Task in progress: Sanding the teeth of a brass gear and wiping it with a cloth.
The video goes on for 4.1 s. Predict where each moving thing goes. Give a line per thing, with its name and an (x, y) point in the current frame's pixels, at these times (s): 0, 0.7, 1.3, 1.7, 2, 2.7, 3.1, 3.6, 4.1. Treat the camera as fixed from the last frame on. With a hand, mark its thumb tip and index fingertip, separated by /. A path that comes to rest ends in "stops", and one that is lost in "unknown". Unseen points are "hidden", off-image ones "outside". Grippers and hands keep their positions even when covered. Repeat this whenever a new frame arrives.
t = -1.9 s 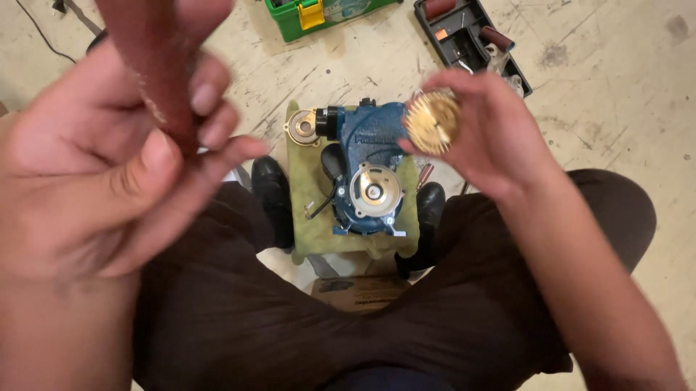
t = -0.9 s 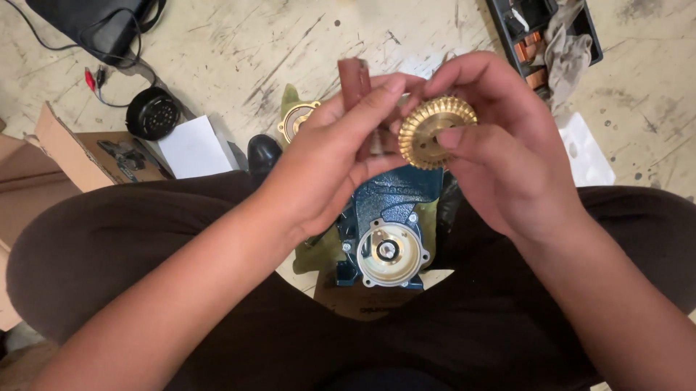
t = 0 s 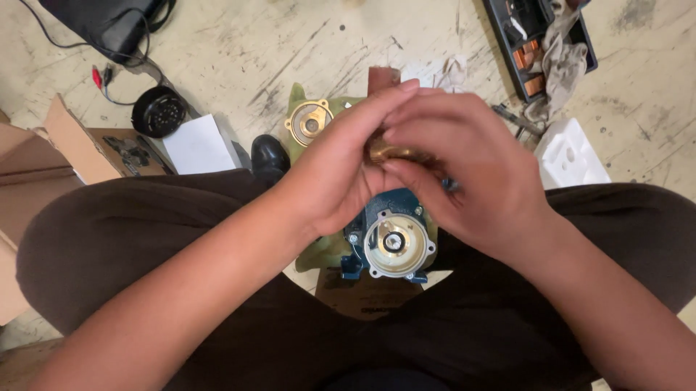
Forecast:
brass toothed impeller gear: (400, 154) (357, 157) (377, 203) (392, 218) (396, 180) (381, 128) (382, 136) (382, 145) (384, 160)
folded reddish-brown sandpaper: (383, 83) (361, 59) (389, 108) (406, 139) (439, 91) (518, 65) (450, 142) (430, 147) (434, 154)
left hand: (412, 89)/(445, 101) (391, 80)/(387, 67) (433, 147)/(426, 131) (446, 182)/(446, 141) (432, 150)/(430, 119) (357, 71)/(432, 93) (359, 77)/(422, 103) (368, 93)/(417, 109) (382, 105)/(424, 149)
right hand: (389, 157)/(388, 135) (441, 168)/(399, 120) (412, 149)/(381, 111) (424, 136)/(404, 126) (474, 68)/(467, 54) (551, 81)/(502, 39) (413, 168)/(424, 122) (391, 152)/(396, 129) (395, 150)/(398, 138)

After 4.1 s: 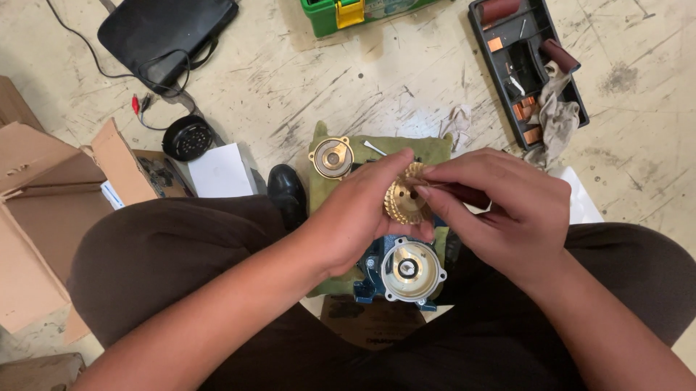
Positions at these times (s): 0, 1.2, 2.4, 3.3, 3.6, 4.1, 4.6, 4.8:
brass toothed impeller gear: (409, 194) (413, 199) (408, 199) (413, 203) (416, 207) (408, 203) (407, 204) (418, 208)
folded reddish-brown sandpaper: (455, 191) (423, 190) hidden (420, 197) (433, 191) (453, 182) (471, 174) (478, 171)
left hand: (410, 149)/(443, 187) (412, 157)/(442, 184) (409, 163)/(424, 171) (412, 164)/(444, 206) (413, 169)/(445, 201) (415, 169)/(440, 199) (411, 172)/(435, 200) (416, 169)/(463, 199)
right hand: (421, 186)/(425, 176) (430, 178)/(428, 179) (422, 208)/(431, 238) (428, 185)/(429, 185) (429, 193)/(421, 195) (416, 211)/(421, 225) (418, 218)/(411, 214) (484, 160)/(479, 170)

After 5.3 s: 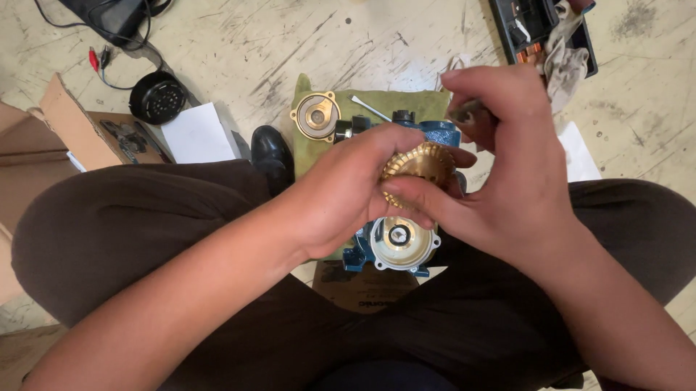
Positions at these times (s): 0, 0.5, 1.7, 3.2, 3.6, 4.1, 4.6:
brass toothed impeller gear: (418, 174) (414, 173) (404, 156) (398, 136) stops
folded reddish-brown sandpaper: (470, 117) (494, 99) (475, 108) (435, 147) (441, 130) (435, 139) (430, 147)
left hand: (411, 136)/(442, 149) (413, 129)/(444, 165) (395, 108)/(446, 134) (382, 99)/(438, 105) (390, 103)/(432, 109) (388, 105)/(427, 110) (385, 102)/(426, 107)
right hand: (394, 181)/(456, 81) (414, 150)/(472, 64) (461, 109)/(455, 81) (406, 146)/(414, 137) (436, 131)/(440, 98) (418, 133)/(421, 121) (406, 145)/(411, 134)

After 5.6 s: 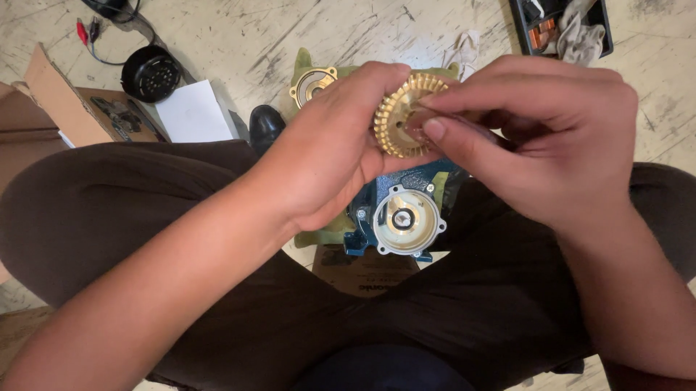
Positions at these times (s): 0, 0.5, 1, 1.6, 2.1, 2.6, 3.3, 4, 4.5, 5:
brass toothed impeller gear: (410, 116) (410, 120) (412, 120) (414, 128) (423, 137) (418, 124) (437, 104) (444, 165) (433, 159) (419, 154)
folded reddish-brown sandpaper: (440, 117) (439, 119) (443, 115) (451, 124) (478, 117) (534, 68) (545, 80) (523, 131) (512, 127) (521, 103)
left hand: (404, 71)/(433, 96) (406, 78)/(433, 103) (410, 77)/(440, 102) (415, 79)/(443, 108) (420, 86)/(466, 118) (420, 71)/(465, 96) (460, 124)/(477, 17) (499, 202)/(520, 58) (481, 160)/(491, 72) (462, 162)/(437, 103)
right hand: (420, 122)/(430, 105) (423, 118)/(430, 104) (429, 113)/(437, 100) (426, 118)/(433, 108) (477, 109)/(477, 93) (520, 72)/(532, 37) (476, 113)/(487, 66) (484, 153)/(471, 123) (477, 153)/(465, 123) (536, 112)/(490, 87)

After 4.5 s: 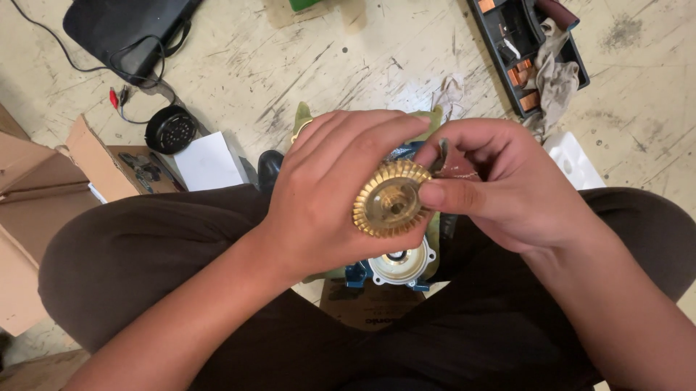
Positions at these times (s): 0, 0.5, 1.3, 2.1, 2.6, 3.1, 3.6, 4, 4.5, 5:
brass toothed impeller gear: (393, 200) (379, 196) (381, 196) (380, 203) (373, 201) (375, 200) (381, 203) (381, 211) (385, 218) (400, 231)
folded reddish-brown sandpaper: (455, 171) (455, 152) (418, 200) (386, 193) (397, 191) (380, 201) (391, 199) (381, 221) (381, 234) (407, 217)
left hand: (434, 198)/(424, 132) (418, 201)/(388, 157) (415, 204)/(375, 176) (410, 217)/(388, 181) (411, 212)/(391, 173) (406, 209)/(393, 172) (413, 215)/(403, 180) (414, 230)/(401, 181) (415, 234)/(400, 201) (410, 258)/(390, 209)
right hand: (428, 193)/(419, 168) (463, 160)/(433, 140) (420, 192)/(416, 178) (427, 187)/(400, 184) (418, 180)/(413, 181) (394, 194)/(387, 199) (384, 189)/(395, 231) (388, 198)/(407, 253) (396, 213)/(397, 214) (411, 205)/(411, 229)

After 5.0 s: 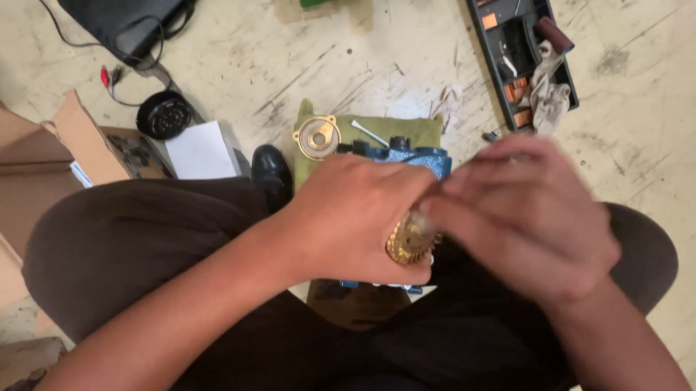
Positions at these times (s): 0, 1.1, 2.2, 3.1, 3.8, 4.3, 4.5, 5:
brass toothed impeller gear: (413, 234) (408, 228) (401, 208) (402, 208) (392, 202) (406, 224) (399, 209) (406, 227)
folded reddish-brown sandpaper: (422, 219) (424, 216) (455, 210) (449, 214) (449, 212) (458, 209) stops
left hand: (421, 260)/(405, 211) (421, 263)/(420, 206) (441, 221)/(416, 179) (440, 218)/(420, 181) (439, 213)/(417, 172) (441, 226)/(425, 192) (440, 213)/(422, 177) (442, 231)/(429, 190)
right hand: (428, 208)/(424, 232) (427, 202)/(427, 211) (440, 201)/(444, 201) (440, 201)/(445, 204) (440, 202)/(443, 211) (448, 193)/(450, 202) stops

